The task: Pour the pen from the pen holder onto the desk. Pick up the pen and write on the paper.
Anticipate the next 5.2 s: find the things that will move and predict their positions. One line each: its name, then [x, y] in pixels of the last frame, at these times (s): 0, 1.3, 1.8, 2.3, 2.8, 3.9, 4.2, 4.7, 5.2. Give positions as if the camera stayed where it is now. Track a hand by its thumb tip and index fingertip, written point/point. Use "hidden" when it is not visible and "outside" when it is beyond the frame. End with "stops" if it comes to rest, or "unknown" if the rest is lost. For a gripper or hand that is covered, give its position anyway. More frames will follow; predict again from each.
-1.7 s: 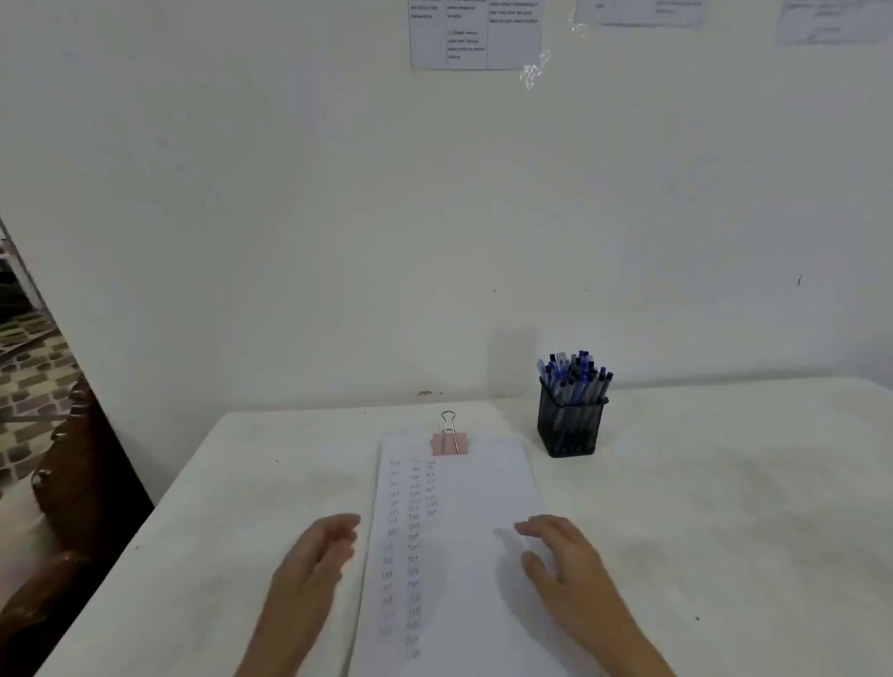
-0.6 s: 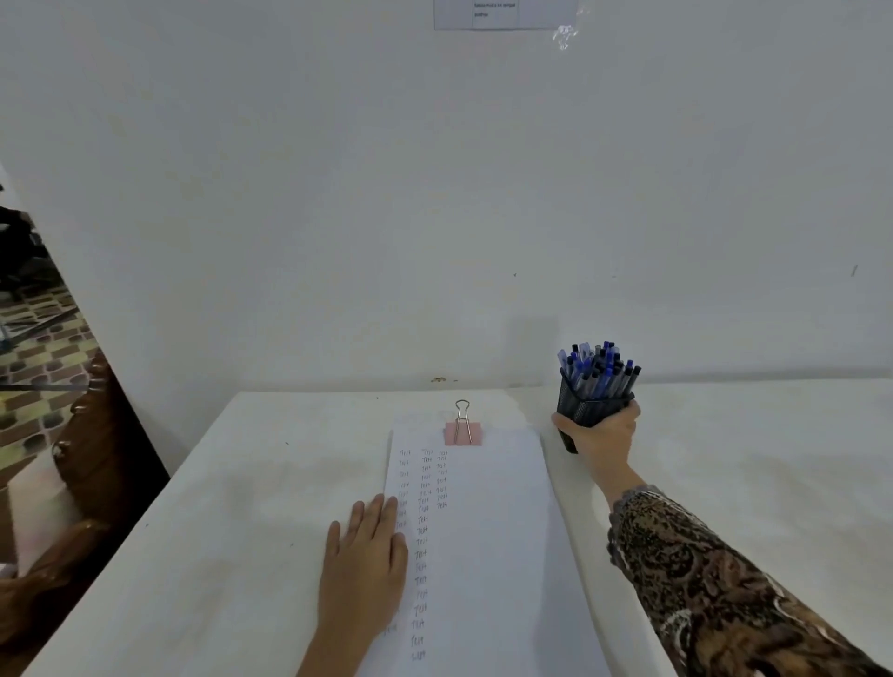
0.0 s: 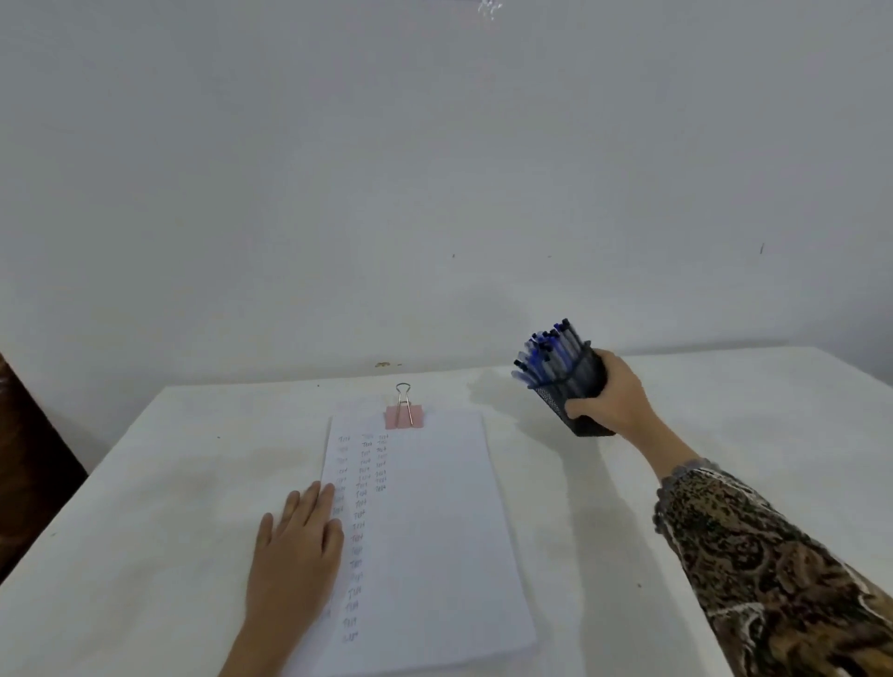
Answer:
black mesh pen holder: [578, 394] [598, 420] [622, 430] [631, 432] [679, 430] [656, 418] stops
bunch of blue and black pens: [555, 363] [529, 425] [537, 434] [537, 437] [542, 438] [542, 438] [540, 429] stops
right hand: [567, 409]/[581, 360] [596, 439]/[562, 383] [618, 449]/[585, 391] [632, 449]/[590, 391] [666, 446]/[667, 382] [544, 490]/[542, 482] [536, 483]/[541, 474] [535, 474]/[538, 464] [540, 435]/[526, 424]

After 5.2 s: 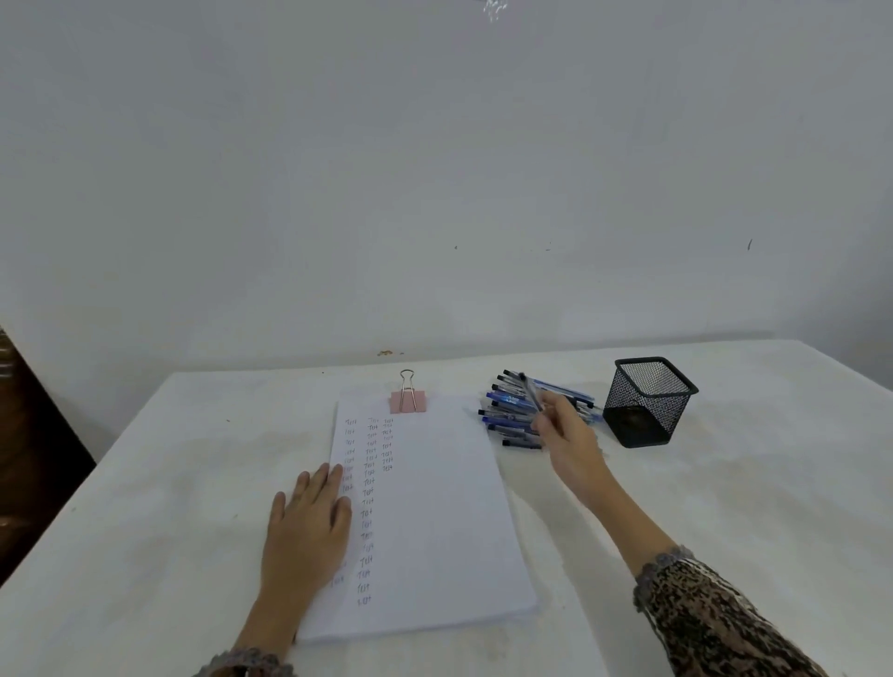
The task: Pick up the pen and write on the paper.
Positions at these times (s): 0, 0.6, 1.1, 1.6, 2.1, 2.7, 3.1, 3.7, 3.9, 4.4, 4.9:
clear pen with black grip: [543, 408] [477, 444] [445, 452] [427, 431] [427, 442] [420, 443] [420, 442] [422, 440] [426, 440] [447, 446] [488, 458]
right hand: [538, 418]/[526, 407] [527, 400]/[494, 437] [494, 417]/[471, 451] [472, 403]/[416, 406] [403, 455]/[425, 451] [396, 459]/[416, 457] [398, 458]/[415, 460] [400, 454]/[424, 452] [405, 455]/[426, 453] [471, 413]/[447, 419] [494, 424]/[478, 428]

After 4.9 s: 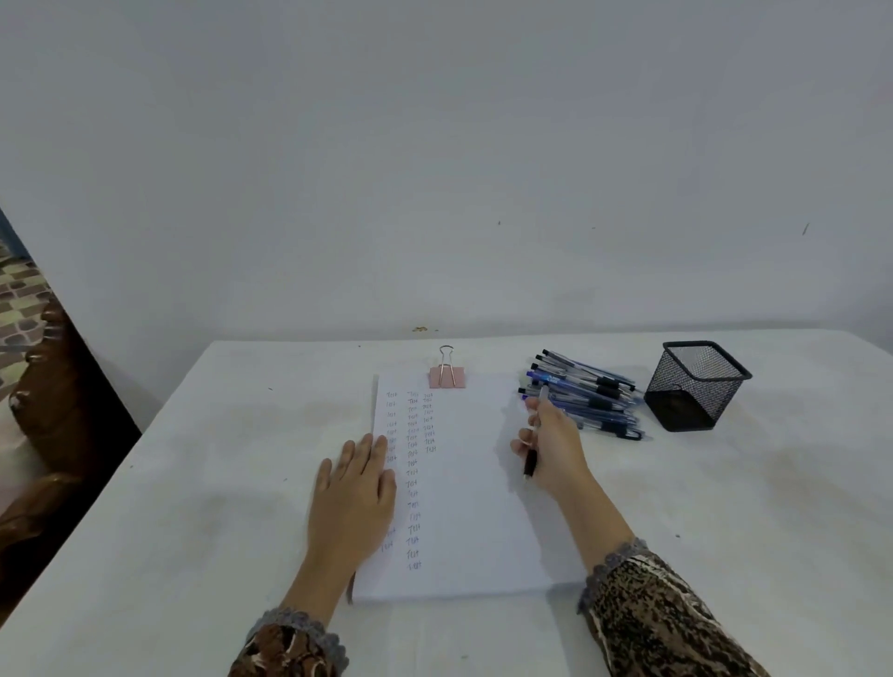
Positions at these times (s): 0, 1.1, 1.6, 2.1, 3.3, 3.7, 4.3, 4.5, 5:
clear pen with black grip: [536, 434] [615, 521] stops
clear pen with black grip: hidden [591, 426] [541, 387] [496, 440] [467, 424] [470, 424] [475, 422] [474, 421] [483, 419]
right hand: [539, 402]/[522, 404] [587, 410]/[585, 405] [541, 369]/[540, 367] [542, 415]/[518, 448] [436, 444]/[461, 438] [437, 442]/[461, 442] [442, 438]/[465, 438] [443, 439]/[466, 439] [489, 384]/[471, 402]

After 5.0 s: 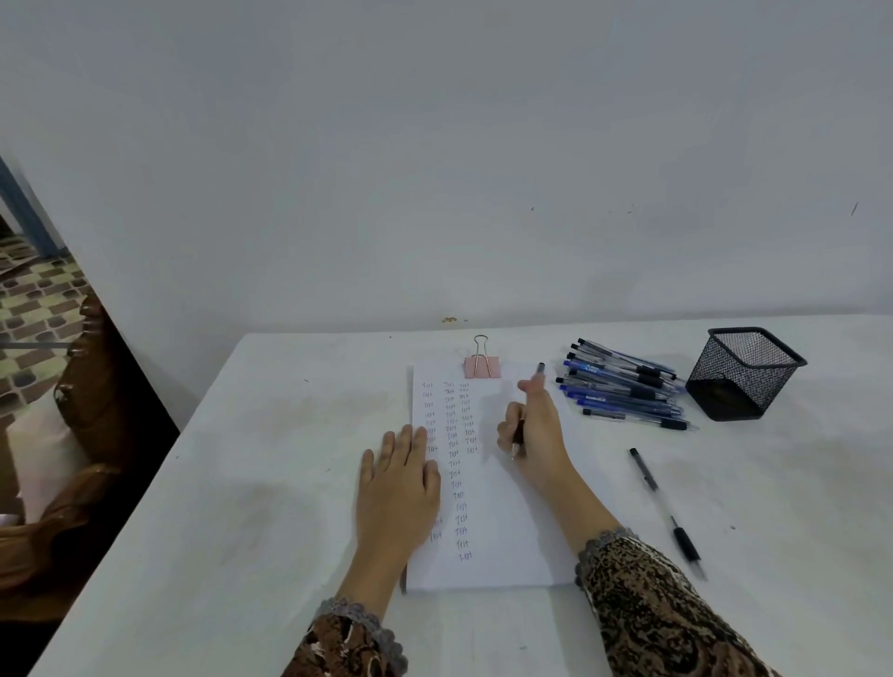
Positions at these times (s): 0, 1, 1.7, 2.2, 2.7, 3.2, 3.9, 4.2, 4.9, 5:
clear pen with black grip: [527, 409] [651, 435] [679, 514] stops
clear pen with black grip: [638, 419] [638, 419] [638, 419] [636, 423] [595, 400] [552, 423] [528, 421] [514, 420] stops
right hand: [531, 373]/[513, 392] [633, 399]/[626, 407] [659, 477]/[663, 487] [638, 417]/[632, 413] [653, 362]/[609, 404] [619, 394]/[569, 418] [482, 436]/[514, 434] [477, 442]/[504, 440] [480, 439]/[506, 437] [484, 437]/[510, 436]

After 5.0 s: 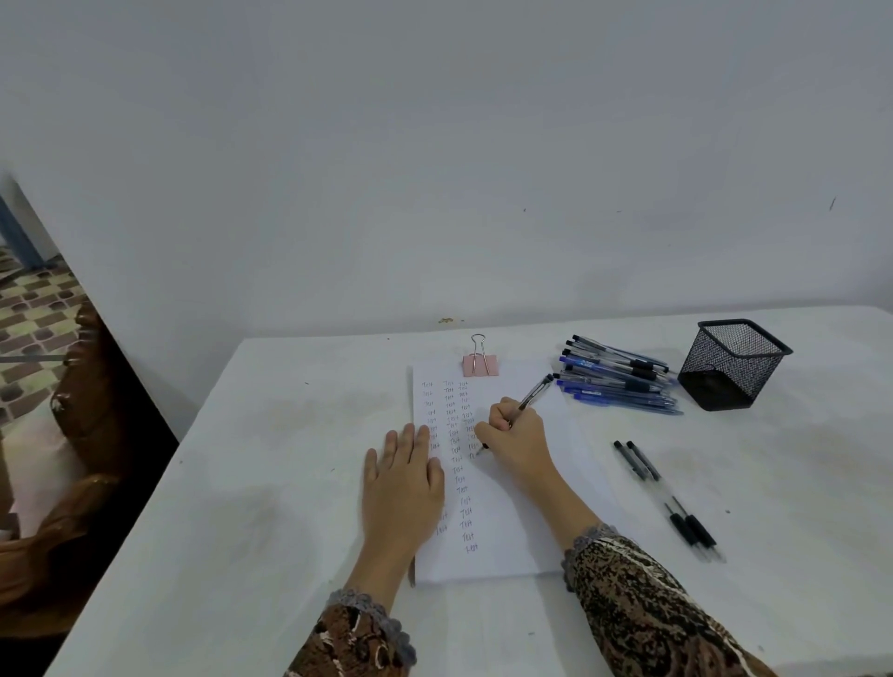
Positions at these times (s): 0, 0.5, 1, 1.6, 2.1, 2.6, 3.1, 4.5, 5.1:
clear pen with black grip: [516, 413] [517, 413] [534, 414] [537, 425] [658, 423] [670, 477] stops
blue ballpoint pen: hidden hidden hidden hidden hidden hidden [609, 393] [539, 422] [526, 419]
right hand: [485, 433]/[510, 430] [486, 432]/[511, 430] [542, 376]/[527, 405] [539, 398]/[518, 405] [646, 396]/[638, 408] [638, 389]/[630, 382] [608, 385]/[603, 381] [587, 387]/[547, 414] [487, 432]/[514, 430]

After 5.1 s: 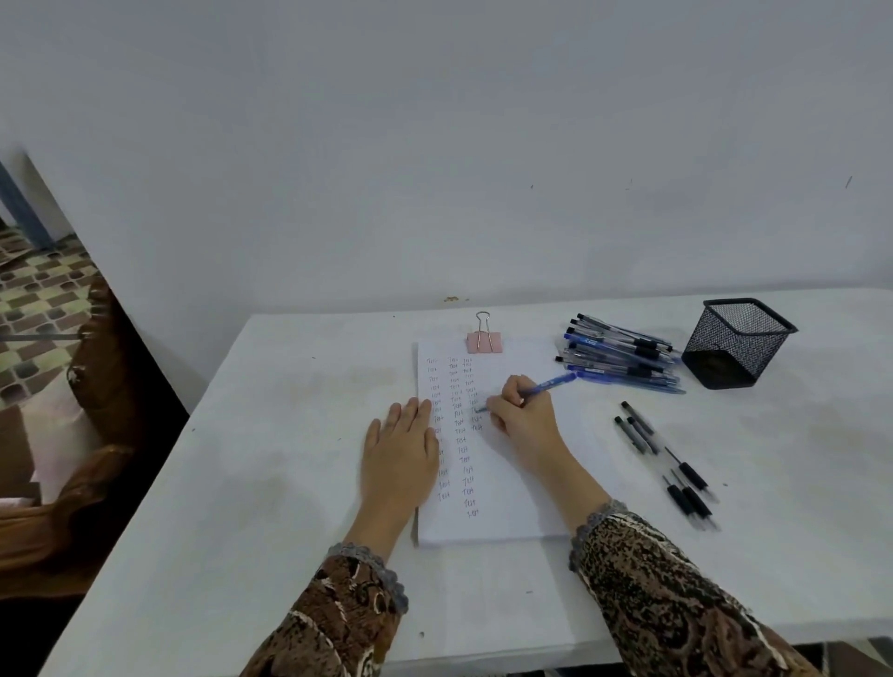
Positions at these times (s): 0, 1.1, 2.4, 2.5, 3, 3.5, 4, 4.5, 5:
blue ballpoint pen: [529, 392] [521, 398] [544, 396] [543, 397] [543, 403] [668, 433] [673, 449] [673, 449] hidden
clear pen with black grip: hidden hidden hidden hidden hidden [610, 367] [610, 367] [613, 370] [562, 341]
right hand: [490, 406]/[517, 402] [488, 416]/[515, 413] [562, 361]/[536, 376] [552, 367]/[536, 376] [545, 379]/[528, 375] [656, 409]/[662, 420] [626, 366]/[616, 347] [631, 361]/[613, 351] [560, 352]/[556, 338]

